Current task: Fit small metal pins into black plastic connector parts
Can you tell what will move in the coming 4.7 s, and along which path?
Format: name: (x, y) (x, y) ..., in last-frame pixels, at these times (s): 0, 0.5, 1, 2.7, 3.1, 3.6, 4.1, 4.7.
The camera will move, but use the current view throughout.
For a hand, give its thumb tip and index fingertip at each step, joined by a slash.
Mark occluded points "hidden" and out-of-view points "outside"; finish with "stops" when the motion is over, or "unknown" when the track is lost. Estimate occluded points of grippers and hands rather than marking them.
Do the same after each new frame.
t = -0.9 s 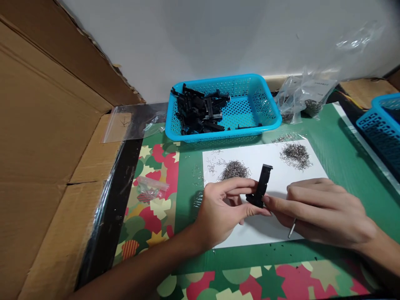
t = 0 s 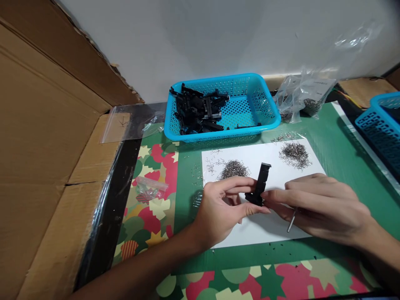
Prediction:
black plastic connector part: (260, 185) (260, 184) (257, 186) (271, 185) (271, 181) (266, 191) (259, 190) (256, 191)
thin metal rod tool: (292, 220) (293, 222) (289, 225) (294, 207) (285, 205) (288, 211) (285, 212) (286, 216)
left hand: (275, 219)/(259, 185) (277, 214)/(258, 186) (274, 209)/(257, 187) (271, 205)/(263, 177) (260, 192)/(256, 184) (257, 191)/(257, 184) (261, 196)/(259, 189) (262, 196)/(262, 190)
right hand: (275, 201)/(266, 202) (277, 205)/(271, 211) (273, 204)/(266, 208) (282, 193)/(268, 194) (275, 190)/(265, 186) (277, 189)/(272, 191) (275, 198)/(268, 196) (273, 200)/(260, 200)

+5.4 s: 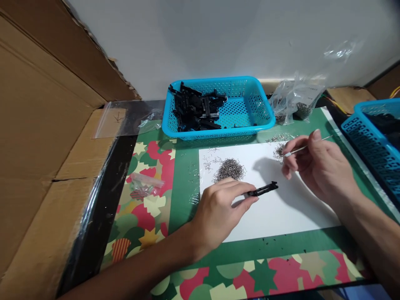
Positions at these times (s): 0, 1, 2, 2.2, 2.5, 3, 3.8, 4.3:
black plastic connector part: (262, 190) (254, 195) (255, 194) (254, 196) (253, 199) (258, 197) (282, 226) (280, 222)
thin metal rod tool: (301, 149) (272, 181) (274, 177) (270, 179) (271, 182) (270, 183) (255, 165) (253, 158)
left hand: (254, 200)/(258, 194) (253, 199)/(255, 194) (254, 198)/(256, 194) (254, 199)/(256, 195) (256, 202)/(257, 197) (258, 200)/(259, 201) (273, 249)/(278, 251) (272, 247)/(277, 247)
right hand: (306, 138)/(284, 160) (261, 191)/(258, 196) (264, 187)/(257, 192) (262, 189)/(256, 194) (262, 192)/(259, 198) (263, 192)/(259, 199) (252, 172)/(250, 171) (250, 163)/(245, 166)

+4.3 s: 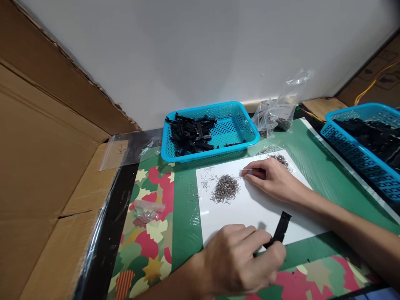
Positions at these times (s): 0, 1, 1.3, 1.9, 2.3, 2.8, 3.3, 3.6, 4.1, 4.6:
black plastic connector part: (280, 230) (241, 183) (242, 184) (242, 184) (243, 184) (243, 184) (242, 184) (247, 190) (245, 187) (244, 187)
thin metal rod tool: (249, 170) (273, 165) (274, 170) (273, 182) (275, 181) (275, 180) (278, 191) (269, 198) (268, 194) (277, 192)
left hand: (275, 257)/(280, 256) (243, 201)/(245, 200) (246, 201)/(246, 200) (246, 201)/(247, 200) (247, 200)/(246, 199) (248, 201)/(248, 201) (252, 206)/(258, 201) (259, 212)/(260, 211) (253, 205)/(254, 210) (248, 201)/(249, 211)
right hand: (247, 175)/(242, 178) (272, 169)/(270, 173) (270, 173)/(267, 175) (269, 181)/(270, 183) (273, 184)/(272, 187) (271, 183)/(268, 187) (265, 198)/(267, 204) (258, 208)/(257, 211) (255, 206)/(259, 211) (257, 199)/(258, 205)

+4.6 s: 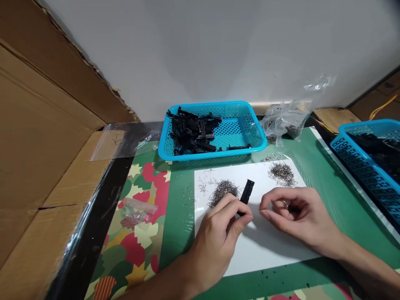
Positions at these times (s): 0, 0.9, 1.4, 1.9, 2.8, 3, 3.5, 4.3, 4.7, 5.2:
black plastic connector part: (246, 196) (257, 214) (258, 215) (258, 214) (256, 214) (253, 211) (255, 212) stops
thin metal rod tool: (283, 208) (284, 195) (275, 198) (270, 202) (269, 202) (267, 199) (270, 198) (290, 174) (278, 185) (275, 189)
left hand: (249, 213)/(249, 224) (257, 224)/(264, 222) (261, 232)/(268, 229) (258, 231)/(269, 227) (256, 226)/(267, 227) (256, 225)/(265, 226) (255, 226)/(264, 227) (254, 226)/(261, 228) (254, 224)/(262, 228) (257, 223)/(264, 228)
right hand: (260, 213)/(260, 218) (269, 196)/(273, 203) (264, 205)/(270, 212) (264, 205)/(274, 214) (261, 202)/(268, 214) (259, 203)/(267, 214) (264, 197)/(264, 210) (277, 177)/(271, 185) (265, 196)/(266, 200) (263, 198)/(266, 203)

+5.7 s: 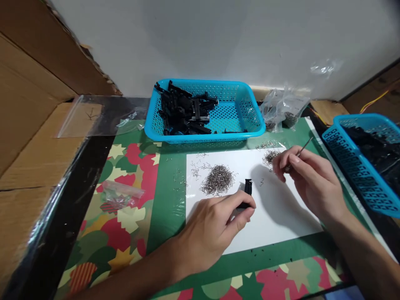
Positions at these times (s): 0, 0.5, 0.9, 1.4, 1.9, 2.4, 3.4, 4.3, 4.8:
black plastic connector part: (247, 193) (258, 190) hidden hidden hidden hidden hidden hidden hidden
black plastic connector part: hidden hidden hidden hidden hidden (247, 191) (242, 176) (236, 177) (239, 179)
thin metal rod tool: (299, 152) (280, 171) (399, 108) (247, 104) (262, 140) (277, 177) (267, 166) (260, 178) (260, 190)
left hand: (250, 211)/(255, 212) (248, 209)/(254, 210) (247, 211)/(259, 204) (238, 211)/(247, 220) (236, 208)/(246, 210) (239, 191)/(241, 187) (242, 191)/(249, 194) (242, 193)/(241, 197) (240, 194)/(242, 200)
right hand: (286, 157)/(282, 169) (265, 180)/(261, 184) (388, 107)/(394, 135) (237, 110)/(248, 124) (206, 126)/(214, 123) (254, 193)/(253, 186) (263, 171)/(262, 174) (241, 190)/(241, 191) (246, 191)/(243, 193)

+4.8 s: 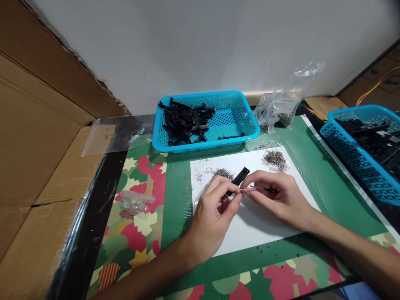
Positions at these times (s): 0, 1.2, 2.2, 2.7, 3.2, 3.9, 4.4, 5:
black plastic connector part: (238, 180) (250, 197) (251, 198) (254, 201) (251, 198) stops
thin metal rod tool: (258, 189) (263, 175) (264, 180) hidden hidden (270, 164) (265, 172) (267, 172)
left hand: (240, 194)/(243, 200) (255, 215)/(258, 204) (250, 213)/(257, 199) (254, 219)/(263, 209) (253, 215)/(258, 204) (254, 210)/(257, 199) (249, 209)/(259, 200) (239, 211)/(257, 200)
right hand: (245, 191)/(243, 193) (257, 188)/(261, 193) (255, 187)/(270, 197) unknown

